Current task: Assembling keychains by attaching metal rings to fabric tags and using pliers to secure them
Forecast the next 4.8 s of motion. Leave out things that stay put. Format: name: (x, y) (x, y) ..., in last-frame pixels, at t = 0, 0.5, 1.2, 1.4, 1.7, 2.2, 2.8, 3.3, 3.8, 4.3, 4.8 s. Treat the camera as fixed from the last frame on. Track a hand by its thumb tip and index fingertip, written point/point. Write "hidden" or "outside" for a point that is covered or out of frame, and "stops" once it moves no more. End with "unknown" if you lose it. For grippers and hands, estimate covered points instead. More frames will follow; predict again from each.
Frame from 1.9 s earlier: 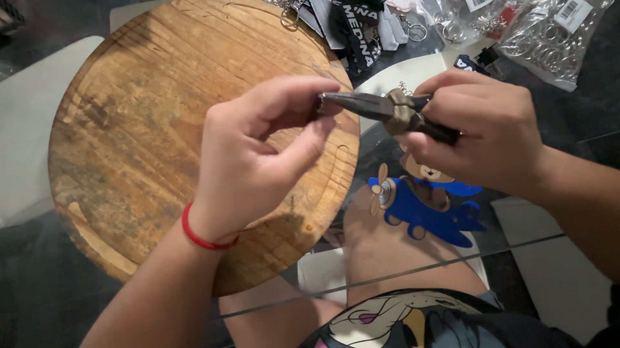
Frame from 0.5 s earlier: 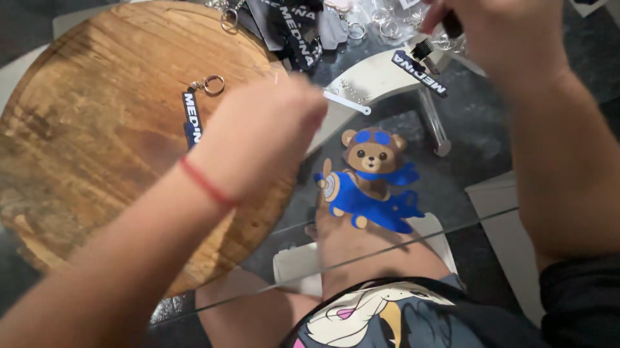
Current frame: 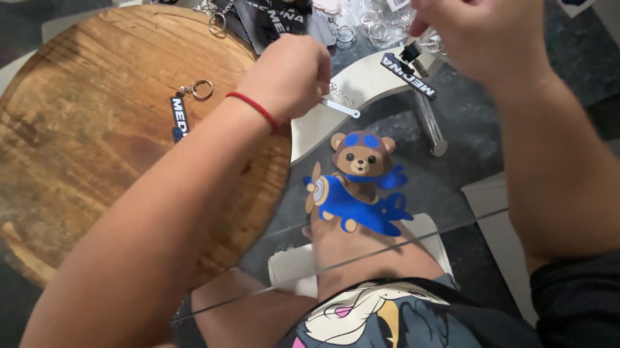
needle-nose pliers: (353, 70) (261, 116) (246, 122) stops
navy MEDINA tag: (409, 76) (409, 76) (409, 76) (399, 62) (399, 68) (368, 55) (311, 108) (304, 107) (276, 123) (280, 154) (315, 143)
left hand: (315, 84)/(322, 90) (235, 121)/(235, 117) (223, 126)/(226, 122) (208, 118)/(213, 112) (155, 101)/(161, 84) (191, 107)/(186, 100) (244, 132)/(213, 130) (246, 134)/(206, 132) (234, 125)/(180, 127) (254, 150)/(212, 163) (262, 150)/(268, 145)
right hand: outside/(421, 22) (276, 150)/(279, 125) (401, 56)/(409, 45) (400, 76)/(403, 58) (392, 77)/(397, 51) (363, 68)/(364, 55) (320, 90)/(342, 83) (324, 91)/(348, 81) (297, 115)/(302, 108) (287, 157)/(280, 148) (293, 154)/(288, 148)

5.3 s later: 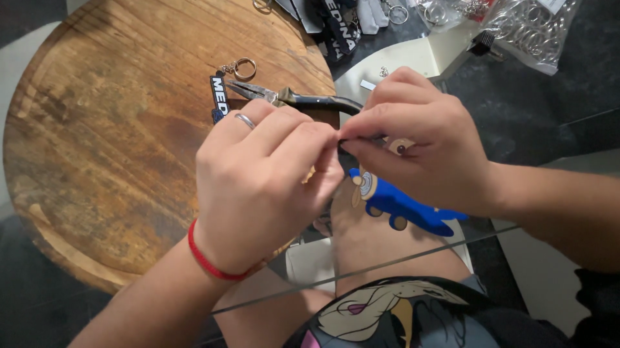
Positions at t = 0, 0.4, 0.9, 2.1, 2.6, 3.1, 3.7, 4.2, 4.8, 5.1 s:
needle-nose pliers: (291, 100) (291, 100) (291, 100) (291, 100) (291, 100) (291, 100) (291, 100) (291, 100) (291, 100) (296, 112)
navy MEDINA tag: (363, 141) (343, 149) (310, 148) (304, 145) (314, 146) (308, 143) (313, 147) (315, 145) (311, 140) (271, 141)
metal key ring with chain: hidden hidden hidden hidden (401, 62) (344, 108) (341, 119) (331, 129) (345, 129) (309, 113)
left hand: (325, 127)/(321, 151) (332, 139)/(329, 153) (281, 126)/(285, 139) (282, 124)/(285, 134) (300, 141)/(304, 150) (295, 138)/(298, 147) (300, 145)/(301, 152) (302, 143)/(305, 153) (299, 133)/(302, 145) (260, 104)/(267, 115)
right hand: (340, 139)/(344, 136) (347, 152)/(339, 152) (445, 25)/(436, 18) unknown

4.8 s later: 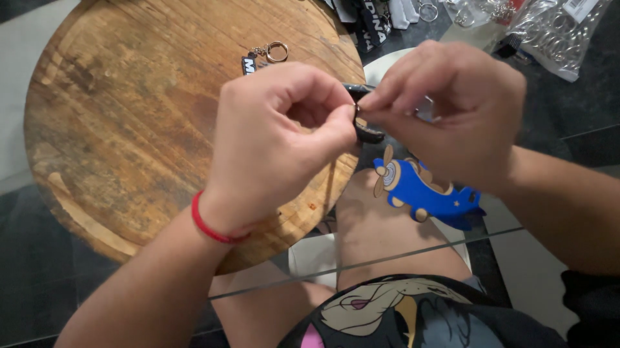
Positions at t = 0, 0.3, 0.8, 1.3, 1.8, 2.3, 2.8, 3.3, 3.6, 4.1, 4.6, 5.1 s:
needle-nose pliers: (362, 111) (331, 96) (373, 15) (387, 36) (387, 43) (385, 54) (381, 60) (359, 60) (324, 95) (295, 153) (307, 161) (307, 161)
navy MEDINA tag: (356, 118) (315, 118) (298, 73) (297, 79) (308, 83) (304, 96) (302, 82) (234, 50) (228, 52) (306, 88) (403, 52) (403, 41)
metal key ring with chain: (389, 110) (354, 92) (300, 64) (299, 69) (312, 73) (307, 71) (302, 69) (223, 12) (231, 20) (319, 40) (334, 40) (345, 71)
left hand: (345, 111)/(348, 122) (308, 80)/(314, 92) (281, 38)/(274, 43) (284, 41)/(276, 49) (279, 42)/(278, 51) (266, 53)/(269, 61) (261, 46)/(269, 51) outside/(147, 66) outside/(169, 10) (275, 35)/(276, 36) (307, 59)/(312, 8) (339, 79)/(355, 76)
right hand: (356, 113)/(403, 111) (334, 131)/(348, 105) (388, 40)/(393, 47) (385, 69)/(438, 50) (380, 69)/(430, 54) (378, 81)/(421, 69) (378, 83)/(416, 79) (378, 80)/(393, 76) (343, 124)/(359, 113) (334, 148)/(314, 109) (382, 64)/(387, 53) (414, 27)/(417, 41)

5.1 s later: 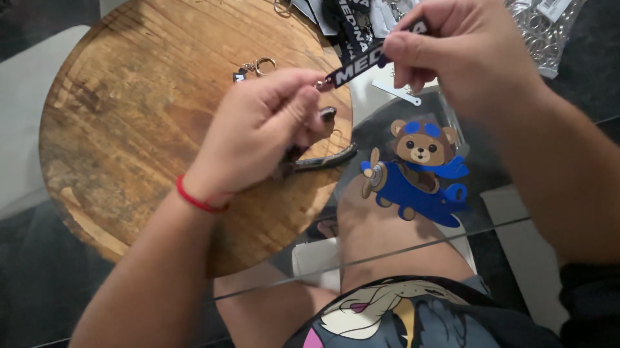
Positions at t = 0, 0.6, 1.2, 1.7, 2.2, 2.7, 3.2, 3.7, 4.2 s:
navy MEDINA keychain: (241, 75) (241, 75) (249, 107) (260, 100) (344, 125) (181, 52) (179, 59) (186, 61) (186, 61)
navy MEDINA tag: (373, 56) (188, 63) (193, 68) stops
metal key ring with chain: (319, 87) hidden hidden (161, 120) stops
left hand: (316, 94)/(333, 89) (179, 81)/(173, 98) (256, 101)/(238, 102) (293, 87)/(277, 30) (346, 123)/(357, 79) (168, 57)/(175, 85) (171, 62)/(141, 78) outside (375, 22)/outside
right hand: (386, 41)/(389, 53) (353, 50)/(350, 56) (349, 65)/(349, 73) (330, 123)/(341, 124) (347, 121)/(349, 111) (375, 41)/(376, 30) outside outside/(408, 1) outside

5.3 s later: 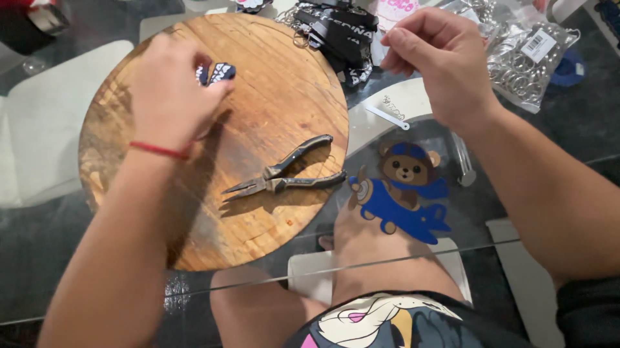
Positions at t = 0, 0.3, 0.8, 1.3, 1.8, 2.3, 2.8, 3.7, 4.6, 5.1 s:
navy MEDINA keychain: (222, 73) (212, 82) stops
navy MEDINA keychain: hidden (353, 28) (361, 2) (372, 52) (228, 71) hidden hidden hidden (227, 84) (227, 84)
navy MEDINA keychain: hidden hidden hidden hidden hidden (326, 25) (333, 36) (351, 65) (238, 86) (236, 88)
navy MEDINA keychain: hidden hidden hidden hidden hidden hidden hidden hidden (338, 26) (353, 29)
left hand: (236, 85)/(208, 68) (325, 73)/(340, 51) (347, 12)/(352, 21) (332, 82)/(339, 90) (208, 85)/(194, 93) (279, 48)/(293, 43) unknown
right hand: (390, 32)/(385, 43) (391, 28)/(393, 42) (382, 34)/(383, 15) (388, 36)/(389, 45) (387, 36)/(377, 48) (391, 30)/(381, 45) (387, 33)/(383, 39) (382, 45)/(385, 49) (378, 40)/(372, 51) (389, 28)/(383, 41)

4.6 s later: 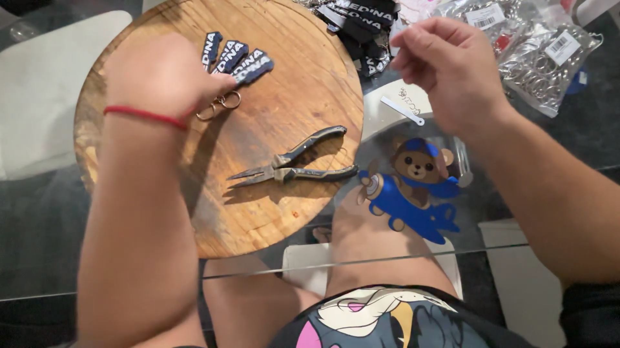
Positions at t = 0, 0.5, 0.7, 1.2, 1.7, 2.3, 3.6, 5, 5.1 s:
navy MEDINA keychain: (363, 14) (375, 19) (374, 17) (431, 25) (436, 27) (271, 24) hidden hidden hidden
navy MEDINA keychain: hidden hidden hidden hidden hidden hidden (366, 6) (411, 46) (409, 47)
left hand: (235, 81)/(186, 84) (343, 32)/(346, 27) (344, 31)/(343, 22) (387, 55)/(389, 63) (363, 64)/(379, 77) (254, 54)/(250, 64) outside (336, 83)/(339, 86) (332, 86)/(339, 86)
right hand: (404, 33)/(397, 43) (416, 20)/(408, 33) (408, 25)/(402, 36) outside/(450, 8) outside/(459, 1) (435, 15)/(426, 17) (411, 28)/(406, 26) (446, 19)/(416, 27) (447, 17)/(416, 27)

